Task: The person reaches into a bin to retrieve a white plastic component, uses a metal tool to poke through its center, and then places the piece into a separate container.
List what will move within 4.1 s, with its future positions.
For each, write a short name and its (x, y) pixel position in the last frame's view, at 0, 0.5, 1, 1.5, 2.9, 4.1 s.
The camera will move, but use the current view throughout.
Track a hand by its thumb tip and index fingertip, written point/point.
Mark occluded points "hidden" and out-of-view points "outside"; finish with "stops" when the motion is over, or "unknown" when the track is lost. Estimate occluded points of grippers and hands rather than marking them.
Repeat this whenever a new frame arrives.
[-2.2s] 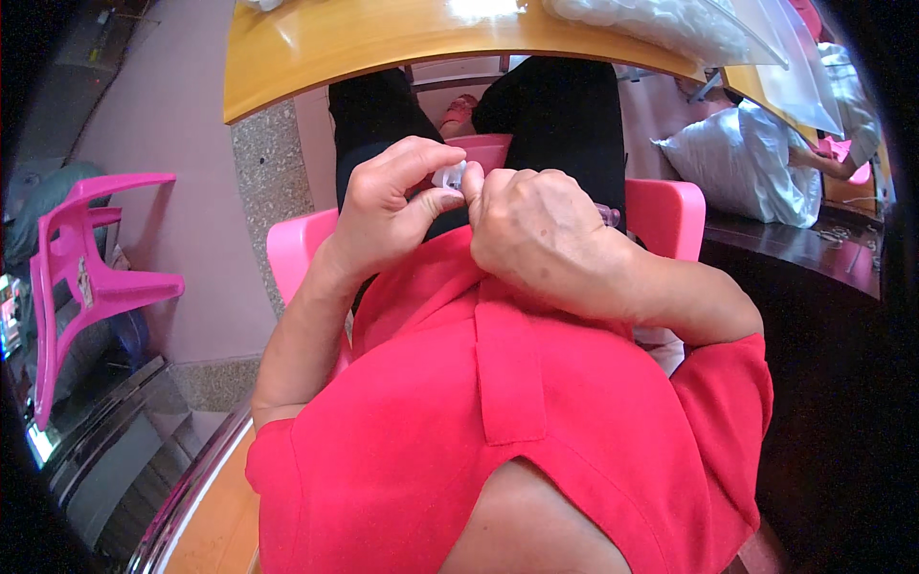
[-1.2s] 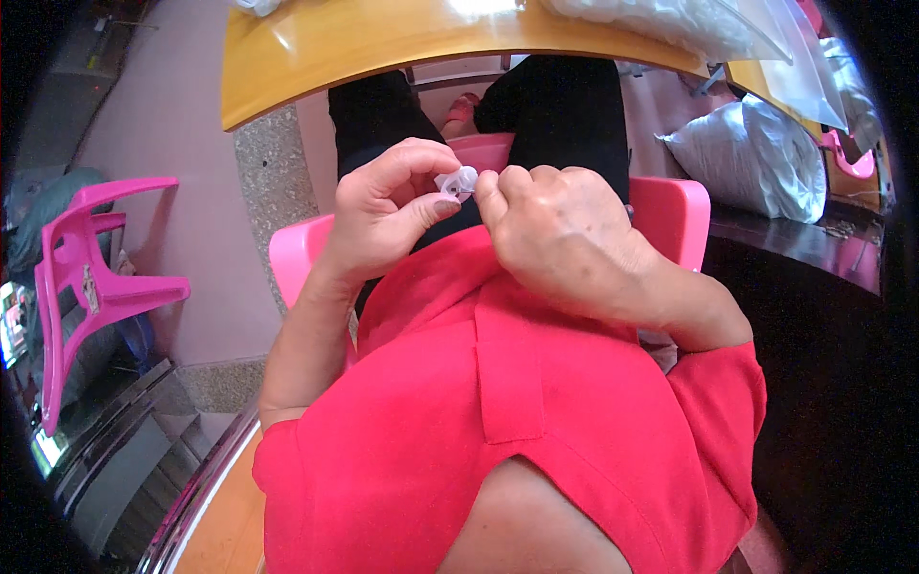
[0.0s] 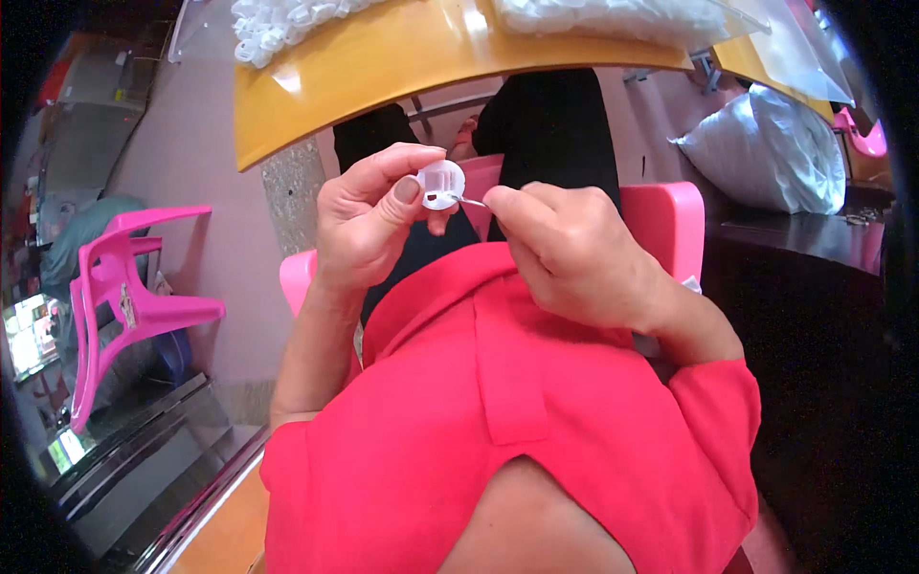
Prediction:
thin metal poking tool: (471, 201) (454, 210) (446, 215) (447, 210) (511, 175) hidden
round white plastic component: (441, 184) (442, 204) (433, 207) (436, 206) hidden hidden
left hand: (412, 186)/(435, 153) (419, 198)/(446, 179) (418, 207)/(435, 184) (418, 203)/(440, 186) outside (418, 157)/(416, 144)
right hand: (523, 229)/(500, 208) (501, 237)/(502, 222) (479, 243)/(491, 236) (494, 234)/(493, 231) (539, 195)/(538, 200) (450, 171)/(446, 163)

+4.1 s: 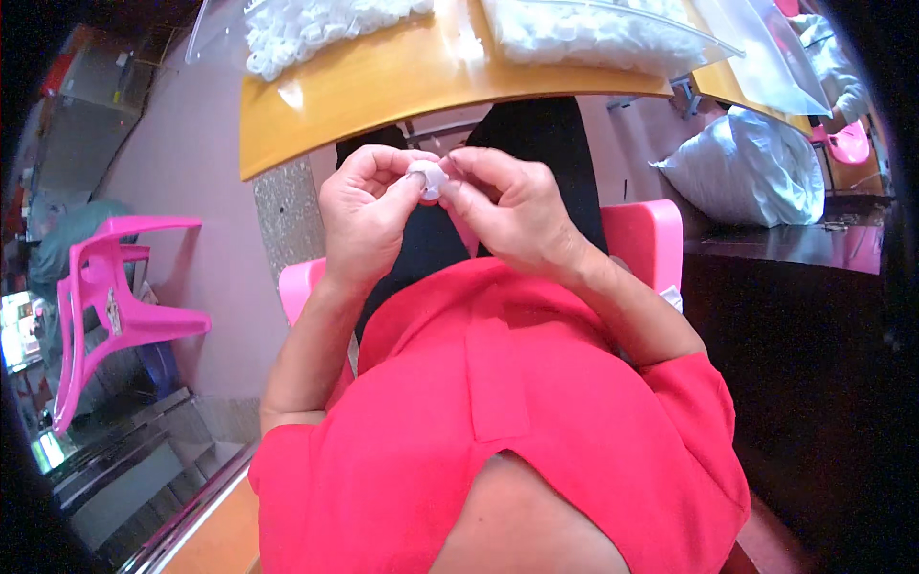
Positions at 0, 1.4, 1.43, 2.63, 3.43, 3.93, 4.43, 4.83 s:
thin metal poking tool: hidden (410, 228) (410, 227) (424, 218) (424, 217) (436, 228) (433, 223) (431, 219)
round white plastic component: (427, 179) (392, 217) (393, 217) (401, 213) (407, 217) (422, 229) (420, 218) (422, 226)
left hand: (421, 175)/(420, 163) (384, 226)/(384, 191) (385, 226)/(385, 190) (391, 225)/(390, 192) (401, 228)/(402, 198) (413, 234)/(423, 212) (401, 218)/(416, 199) (412, 229)/(418, 208)
right hand: (451, 188)/(447, 181) (444, 250)/(417, 222) (443, 250)/(417, 222) (443, 240)/(421, 230) (462, 243)/(441, 219) (475, 250)/(459, 240) (461, 250)/(457, 227) (455, 250)/(459, 233)

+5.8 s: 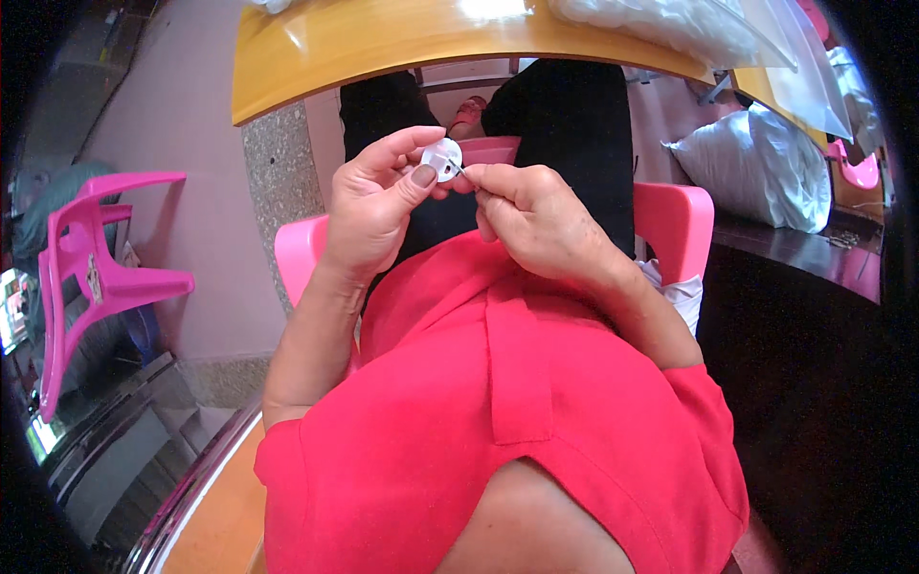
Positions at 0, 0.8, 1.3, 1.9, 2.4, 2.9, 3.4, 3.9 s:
thin metal poking tool: (458, 169) (464, 165) (464, 172) (452, 171) (457, 158) (453, 164) (450, 162) (474, 159)
left hand: (433, 170)/(439, 133) (432, 165)/(434, 124) (427, 163)/(427, 125) (443, 176)/(439, 135) (424, 158)/(430, 126) (433, 166)/(434, 132) (435, 165)/(432, 133) (422, 154)/(437, 133)
right hand: (489, 198)/(463, 195) (481, 193)/(458, 187) (474, 190)/(447, 185) (475, 202)/(452, 186) (487, 188)/(470, 176) (483, 196)/(480, 190) (478, 204)/(477, 191) (509, 200)/(508, 186)

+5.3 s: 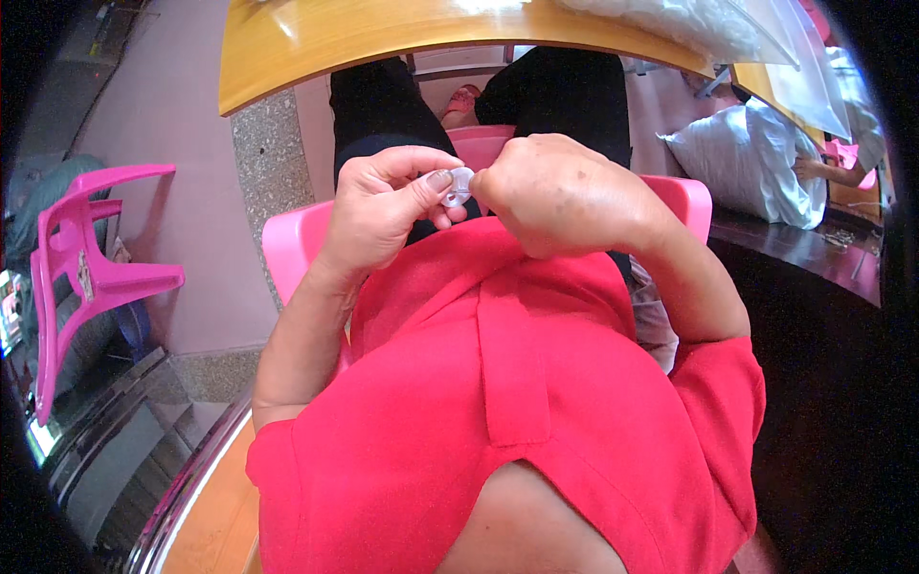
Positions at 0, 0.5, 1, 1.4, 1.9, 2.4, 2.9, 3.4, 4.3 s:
thin metal poking tool: hidden (467, 162) (463, 171) (483, 155) (481, 160) (462, 159) (465, 152) (462, 144) (464, 159)
round white plastic component: (457, 187) (451, 165) (445, 168) (439, 148) (478, 150) (456, 152) (457, 142) (450, 137) (455, 153)
left hand: (445, 178)/(460, 168) (435, 154)/(448, 146) (420, 149)/(442, 143) (418, 132)/(435, 128) (465, 153)/(472, 135) (446, 165)/(457, 135) (444, 160)/(453, 122) (438, 155)/(447, 116) (442, 166)/(452, 131)
right hand: (519, 212)/(507, 202) (518, 201)/(512, 185) (524, 200)/(512, 185) (537, 187)/(528, 173) (519, 188)/(509, 179) (505, 182)/(499, 184) (508, 182)/(502, 178) (497, 187)/(495, 178) (511, 179)/(501, 178)

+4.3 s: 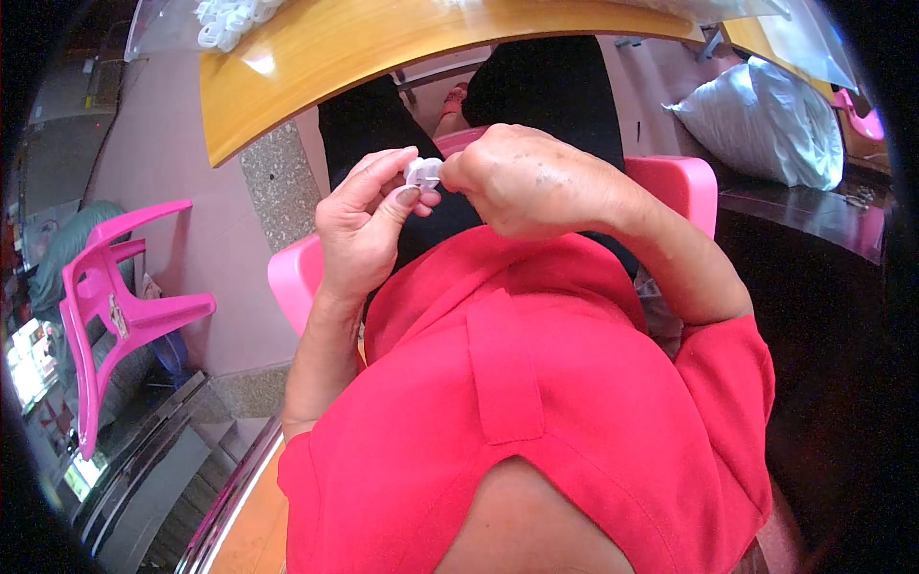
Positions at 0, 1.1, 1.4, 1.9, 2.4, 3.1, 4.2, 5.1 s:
thin metal poking tool: (434, 178) (493, 141) (492, 156) (492, 151) (499, 147) (399, 148) (428, 183) (407, 195)
left hand: (413, 189)/(417, 153) outside outside outside unknown
right hand: (484, 191)/(474, 190) (530, 161)/(522, 166) (522, 174)/(517, 176) (523, 168)/(516, 173) (521, 163)/(511, 163) (402, 180)/(393, 183) (451, 211)/(425, 178) (448, 218)/(404, 188)

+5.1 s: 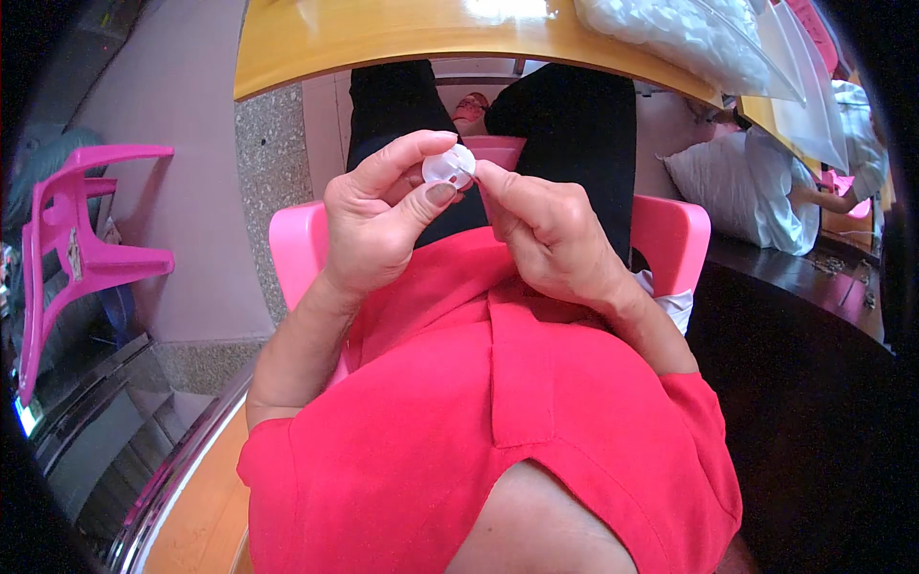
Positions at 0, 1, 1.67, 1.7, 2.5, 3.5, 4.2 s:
left hand: (453, 194)/(451, 140) (458, 183)/(453, 133) (459, 189)/(456, 142) (457, 189)/(455, 143) (455, 190)/(461, 151) (439, 164)/(444, 125) (449, 177)/(446, 130)
right hand: (502, 207)/(474, 167) (509, 205)/(490, 161) (508, 215)/(490, 163) (507, 215)/(489, 163) (515, 210)/(507, 194) (503, 194)/(485, 187) (494, 195)/(471, 185)

